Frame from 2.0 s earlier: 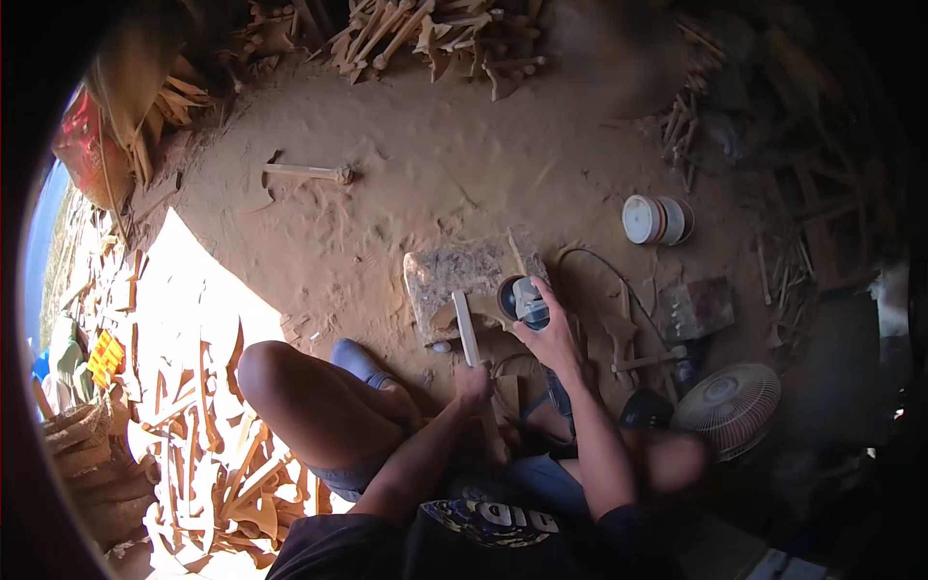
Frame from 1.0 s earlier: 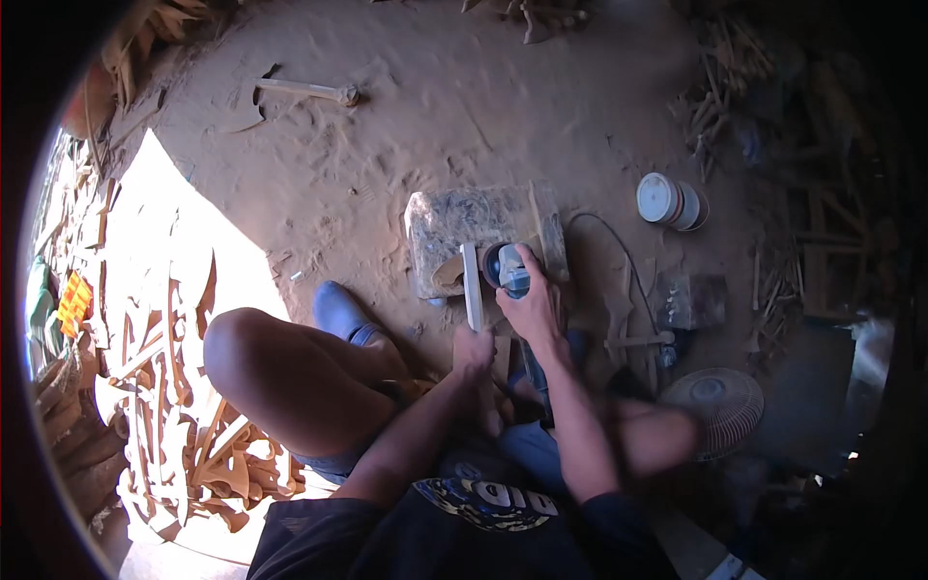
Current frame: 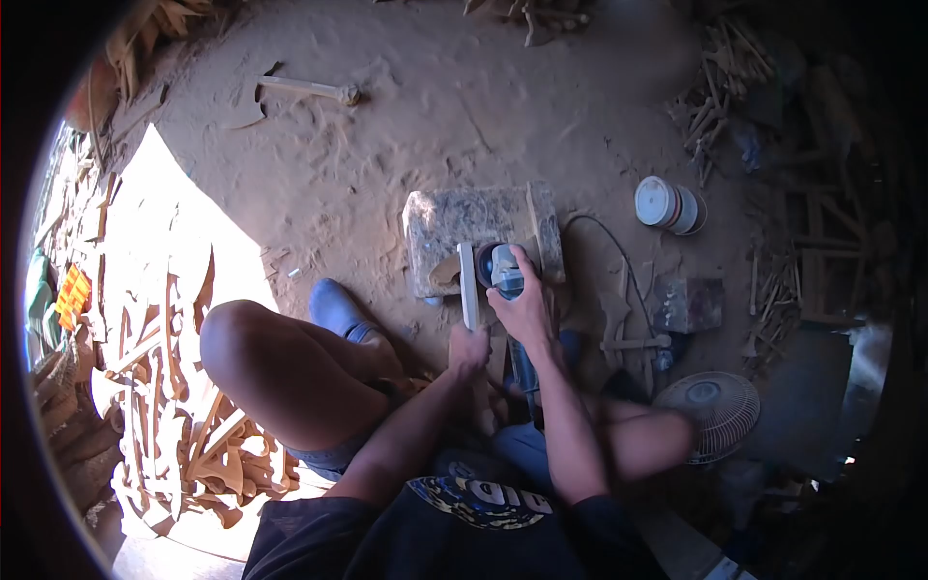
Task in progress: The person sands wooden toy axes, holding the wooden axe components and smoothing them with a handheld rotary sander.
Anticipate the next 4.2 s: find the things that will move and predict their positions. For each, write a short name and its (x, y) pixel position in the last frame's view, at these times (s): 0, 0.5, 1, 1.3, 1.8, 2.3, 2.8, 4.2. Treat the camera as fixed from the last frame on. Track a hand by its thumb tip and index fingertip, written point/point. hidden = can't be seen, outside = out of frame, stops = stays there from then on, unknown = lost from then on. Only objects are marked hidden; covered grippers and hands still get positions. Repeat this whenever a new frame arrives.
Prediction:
wooden toy axe: (470, 303) (470, 303) (470, 303) (470, 304) (471, 303) (470, 304) (467, 304) (431, 261)
handheld rotary sander (angle grinder): (509, 283) (552, 302) (556, 308) (525, 279) (505, 269) (544, 270) (550, 261) (585, 292)
left hand: (484, 325)/(482, 334) (483, 326)/(483, 336) (484, 325)/(484, 338) (484, 322)/(484, 336) (483, 325)/(483, 337) (483, 325)/(482, 335) (480, 324)/(478, 335) (435, 273)/(425, 268)
right hand: (495, 294)/(518, 249) (536, 308)/(564, 272) (542, 311)/(569, 278) (510, 287)/(535, 244) (492, 276)/(511, 232) (529, 273)/(554, 235) (534, 265)/(557, 229) (564, 290)/(611, 266)

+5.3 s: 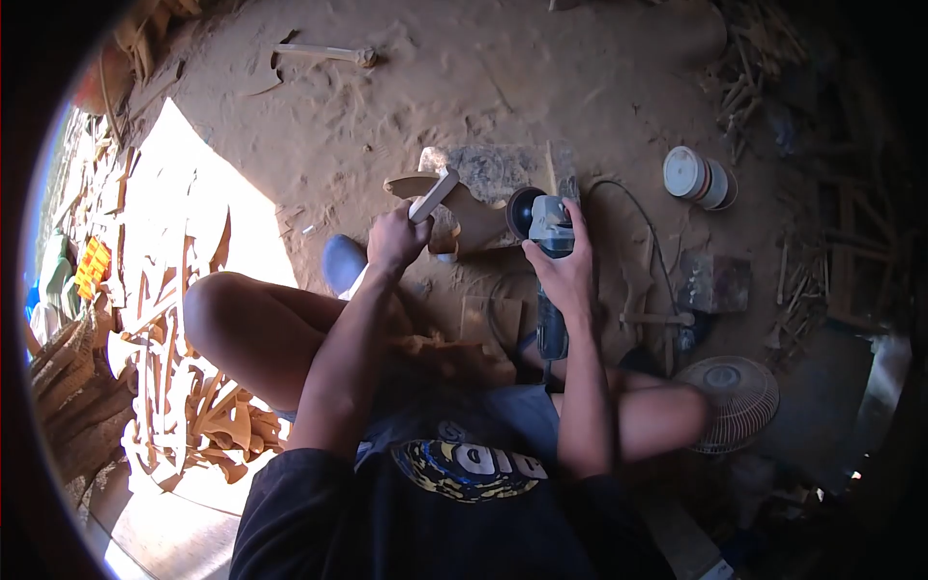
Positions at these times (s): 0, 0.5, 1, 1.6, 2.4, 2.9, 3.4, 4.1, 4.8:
handheld rotary sander (angle grinder): (552, 242) (555, 243) (555, 242) (560, 239) (504, 229) (505, 235) (509, 245) (512, 240) (526, 246)
right hand: (531, 244)/(564, 202) (538, 246)/(567, 206) (535, 242)/(568, 204) (539, 240)/(575, 202) (477, 234)/(513, 184) (480, 239)/(516, 190) (485, 251)/(522, 204) (486, 242)/(524, 199) (512, 252)/(539, 202)

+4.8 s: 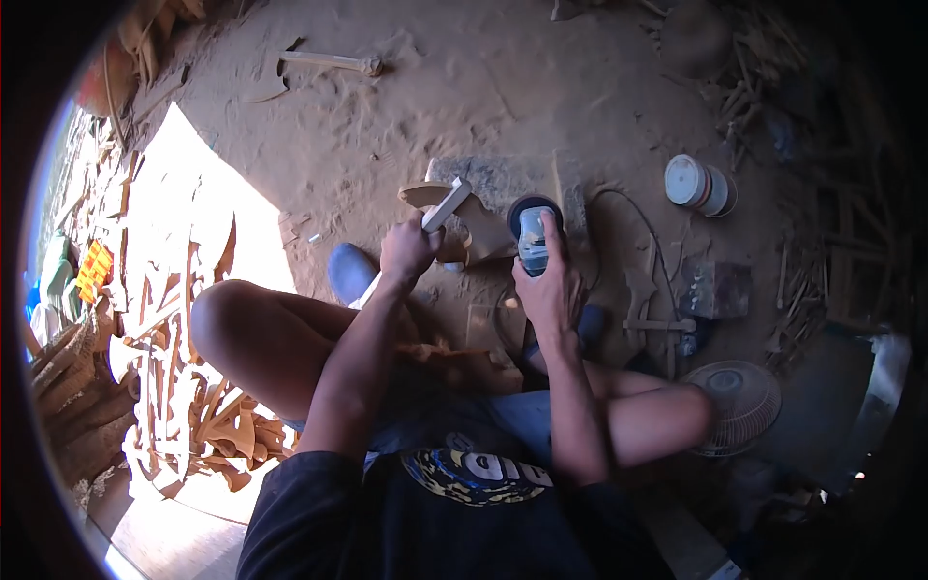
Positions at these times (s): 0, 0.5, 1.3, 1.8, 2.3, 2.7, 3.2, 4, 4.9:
wooden toy axe: (432, 220) (443, 208) (446, 245) (427, 242) stops
handheld rotary sander (angle grinder): (535, 255) (636, 263) (600, 256) (512, 284) (507, 286) (527, 285) (522, 283) (507, 282) (515, 264)
left hand: (437, 226)/(423, 222) (446, 219)/(439, 220) (457, 263)/(456, 270) (437, 255)/(432, 272) stops
right hand: (522, 261)/(548, 211) (613, 256)/(665, 228) (577, 258)/(620, 216) (500, 300)/(520, 246) (497, 302)/(515, 250) (511, 300)/(536, 246) (504, 298)/(528, 243) (494, 293)/(513, 241) (498, 273)/(525, 220)

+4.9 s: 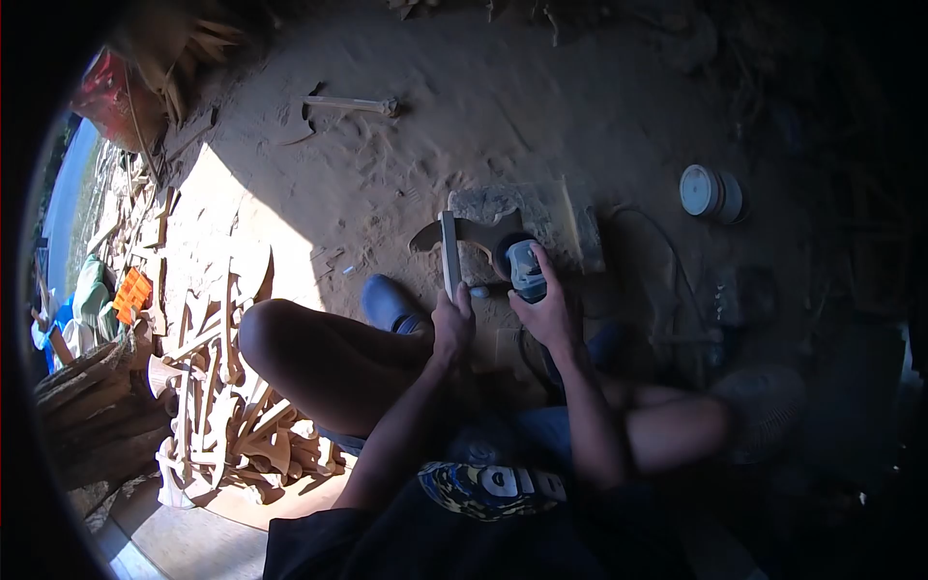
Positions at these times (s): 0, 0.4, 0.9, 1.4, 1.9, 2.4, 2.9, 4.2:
handheld rotary sander (angle grinder): (529, 284) (498, 264) (494, 265) (514, 279) (517, 269) (494, 263) (500, 267) (741, 294)
right hand: (514, 294)/(536, 243) (485, 275)/(499, 221) (482, 276)/(495, 221) (498, 287)/(518, 236) (501, 278)/(527, 228) (483, 274)/(499, 224) (484, 278)/(503, 231) (734, 285)/(776, 256)

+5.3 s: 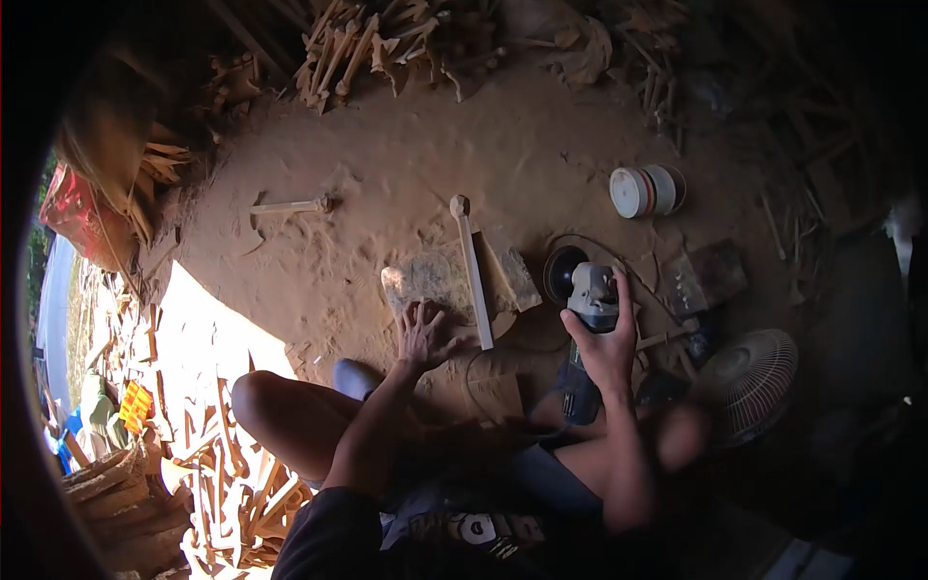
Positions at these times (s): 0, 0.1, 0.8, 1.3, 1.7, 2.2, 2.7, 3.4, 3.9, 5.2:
handheld rotary sander (angle grinder): (592, 313) (568, 322) (516, 344) (512, 337) (511, 341) (512, 338) (529, 325) (525, 326) (549, 317) (491, 336)
right hand: (570, 315)/(615, 268) (545, 329)/(575, 280) (507, 356)/(518, 311) (502, 348)/(518, 304) (502, 352)/(516, 309) (505, 351)/(520, 305) (513, 330)/(535, 289) (511, 335)/(532, 296) (535, 322)/(559, 285) (482, 349)/(492, 301)

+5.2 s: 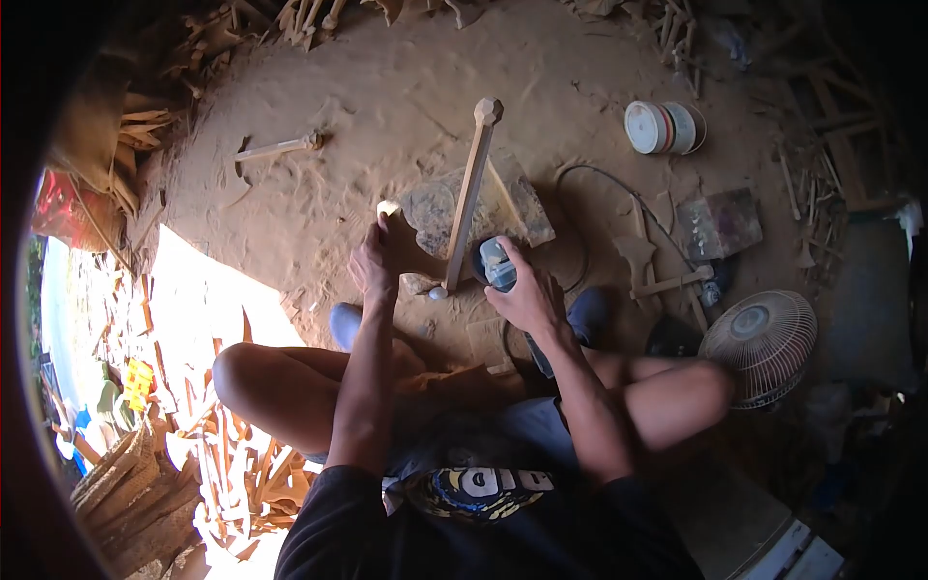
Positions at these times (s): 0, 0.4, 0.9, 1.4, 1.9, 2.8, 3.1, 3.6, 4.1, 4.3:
wooden toy axe: (463, 226) (462, 227) (467, 227) (453, 227) (473, 227) (421, 212) (453, 208) (458, 208) stops
handheld rotary sander (angle grinder): (502, 275) (496, 276) (497, 272) (521, 259) (568, 240) (604, 251) (574, 255) (525, 251) (521, 252) (517, 252)
left hand: (385, 220)/(383, 231) (385, 219)/(384, 234) (391, 221)/(390, 231) (381, 230)/(377, 239) (468, 279)/(462, 245) (456, 263)/(448, 243) (434, 251)/(434, 249) (447, 277)/(443, 251) stops
right hand: (491, 290)/(502, 236) (486, 291)/(496, 239) (490, 284)/(495, 233) (506, 269)/(527, 218) (548, 246)/(582, 201) (581, 254)/(617, 210) (555, 265)/(581, 220) (510, 261)/(529, 209) (512, 271)/(526, 224) (500, 261)/(519, 210)

